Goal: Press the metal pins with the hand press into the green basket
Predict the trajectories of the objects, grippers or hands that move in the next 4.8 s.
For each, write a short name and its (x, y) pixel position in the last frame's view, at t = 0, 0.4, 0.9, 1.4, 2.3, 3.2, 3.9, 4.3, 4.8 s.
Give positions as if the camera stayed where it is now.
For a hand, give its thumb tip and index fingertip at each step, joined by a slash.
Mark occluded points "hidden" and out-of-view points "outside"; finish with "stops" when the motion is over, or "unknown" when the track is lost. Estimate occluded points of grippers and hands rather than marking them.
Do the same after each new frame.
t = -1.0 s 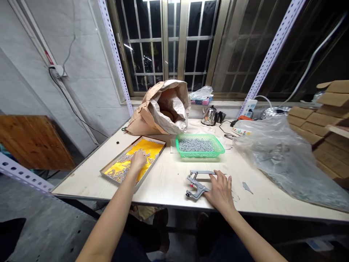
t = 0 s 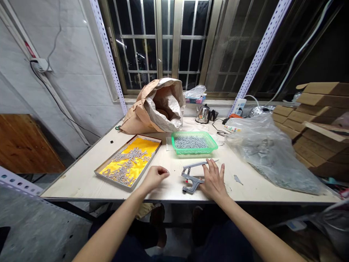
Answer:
grey metal hand press: (195, 180) (192, 180) (192, 181) (186, 175) (197, 182) (197, 183) (194, 179) (191, 177) (192, 181)
small metal pin: (168, 174) (184, 182) (183, 185) (180, 178) hidden hidden hidden hidden hidden
small metal pin: hidden hidden hidden hidden hidden hidden (176, 175) (184, 180) (184, 184)
left hand: (167, 173)/(167, 174) (187, 186)/(183, 188) (187, 190)/(182, 190) (181, 173)/(180, 183) (152, 150)/(155, 147) (136, 158)/(138, 159) (177, 175)/(176, 176) (187, 182)/(183, 183) (188, 189)/(186, 189)
right hand: (200, 177)/(202, 165) (198, 177)/(200, 163) (198, 177)/(199, 167) (192, 176)/(195, 173) (201, 182)/(205, 172) (201, 182)/(204, 172) (197, 177)/(201, 167) (198, 174)/(198, 162) (199, 179)/(199, 164)

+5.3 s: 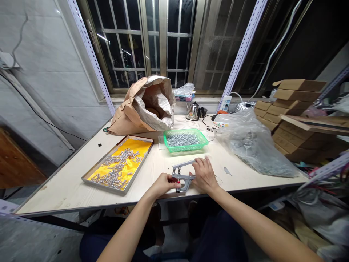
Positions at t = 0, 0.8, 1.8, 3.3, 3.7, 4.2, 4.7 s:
grey metal hand press: (185, 177) (184, 174) (189, 176) (186, 178) (186, 177) (181, 170) (188, 174)
small metal pin: hidden hidden hidden (179, 183) (180, 182) (176, 174) (170, 158)

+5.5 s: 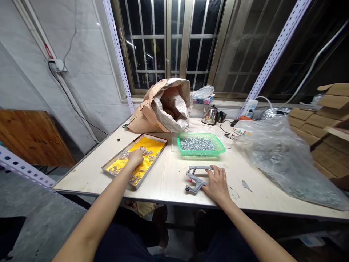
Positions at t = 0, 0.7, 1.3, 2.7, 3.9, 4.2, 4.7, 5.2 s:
small metal pin: hidden (190, 180) (191, 184) (188, 144) hidden hidden hidden hidden
left hand: (141, 159)/(141, 157) (192, 181)/(189, 182) (196, 189)/(191, 189) (189, 148)/(190, 149) (190, 181)/(191, 183) (190, 182)/(190, 185) (187, 178)/(187, 180) (188, 183)/(189, 185)
right hand: (202, 181)/(206, 171) (204, 176)/(206, 164) (206, 178)/(208, 168) (209, 183)/(213, 173) (205, 180)/(208, 166) stops

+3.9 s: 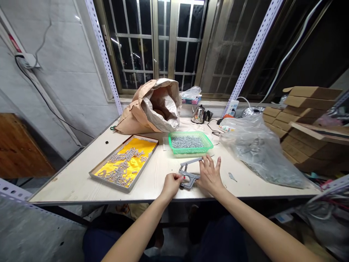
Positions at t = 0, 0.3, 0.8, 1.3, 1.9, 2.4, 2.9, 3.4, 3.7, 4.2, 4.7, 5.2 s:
grey metal hand press: (191, 175) (192, 175) (191, 175) (191, 176) (191, 177) (192, 178) (191, 178) (191, 177) (191, 177) (189, 176) (179, 170) (186, 171)
small metal pin: (184, 178) (184, 177) (181, 176) (182, 178) (183, 180) (183, 182) (183, 182) (182, 181) (182, 181) (181, 177) (169, 170) (179, 173)
left hand: (183, 177)/(183, 180) (183, 179)/(183, 182) (179, 175)/(180, 177) (181, 179)/(182, 181) (184, 181)/(183, 183) (184, 184)/(183, 186) (183, 183)/(182, 184) (182, 183)/(182, 184) (182, 182)/(182, 183) (180, 176)/(179, 179) (168, 166)/(172, 175) (181, 174)/(178, 177)
right hand: (196, 176)/(199, 162) (196, 175)/(201, 161) (194, 175)/(201, 161) (195, 176)/(201, 161) (195, 176)/(201, 162) (196, 178)/(202, 163) (195, 177)/(202, 163) (195, 177)/(201, 163) (195, 177)/(202, 163) (195, 172)/(198, 163) (187, 171)/(189, 169) (190, 171)/(195, 162)

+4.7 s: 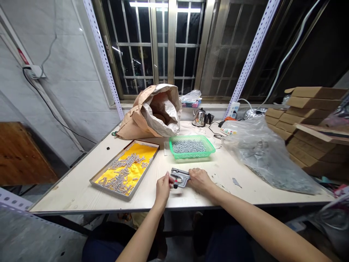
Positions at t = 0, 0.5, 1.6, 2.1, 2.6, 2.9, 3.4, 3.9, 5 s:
grey metal hand press: (181, 177) (188, 178) (190, 182) (190, 182) (187, 180) (187, 179) (186, 181) (186, 181) (193, 180)
small metal pin: (170, 177) (180, 180) hidden hidden hidden hidden hidden hidden hidden
small metal pin: hidden hidden hidden (177, 180) (180, 185) (180, 184) (179, 187) (179, 187) (174, 158)
left hand: (169, 172)/(174, 182) (182, 181)/(180, 184) (135, 165)/(139, 166) (180, 181)/(178, 184) (182, 186)/(181, 187) (181, 186)/(182, 189) (180, 188)/(180, 192) (179, 189)/(180, 190) (178, 156)/(176, 158)
right hand: (189, 178)/(191, 175) (192, 178)/(197, 168) (193, 182)/(198, 172) (195, 179)/(198, 168) (194, 174)/(192, 164) (194, 175)/(193, 164) (193, 177)/(193, 164) (191, 176)/(193, 168) (196, 180)/(202, 171)

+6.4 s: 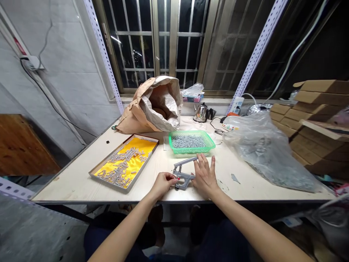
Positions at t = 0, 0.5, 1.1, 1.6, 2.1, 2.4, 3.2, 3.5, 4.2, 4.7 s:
grey metal hand press: (185, 176) (185, 176) (185, 178) (186, 180) (185, 179) (180, 177) (189, 176) (192, 170) (192, 173) (190, 177)
small metal pin: (177, 180) (177, 179) (177, 182) (179, 186) (171, 176) (168, 176) (181, 175) (183, 167) hidden hidden
left hand: (181, 180)/(178, 181) (180, 182)/(176, 183) (181, 187)/(179, 186) (183, 189)/(181, 193) (172, 175)/(173, 177) (166, 172)/(170, 178) (181, 177)/(179, 180) (182, 169)/(180, 171) (154, 143)/(154, 144) (140, 159)/(140, 157)
right hand: (193, 172)/(193, 161) (192, 173)/(193, 161) (192, 174)/(193, 162) (193, 176)/(195, 163) (192, 177)/(194, 170) (187, 176)/(189, 173) (194, 178)/(198, 167) stops

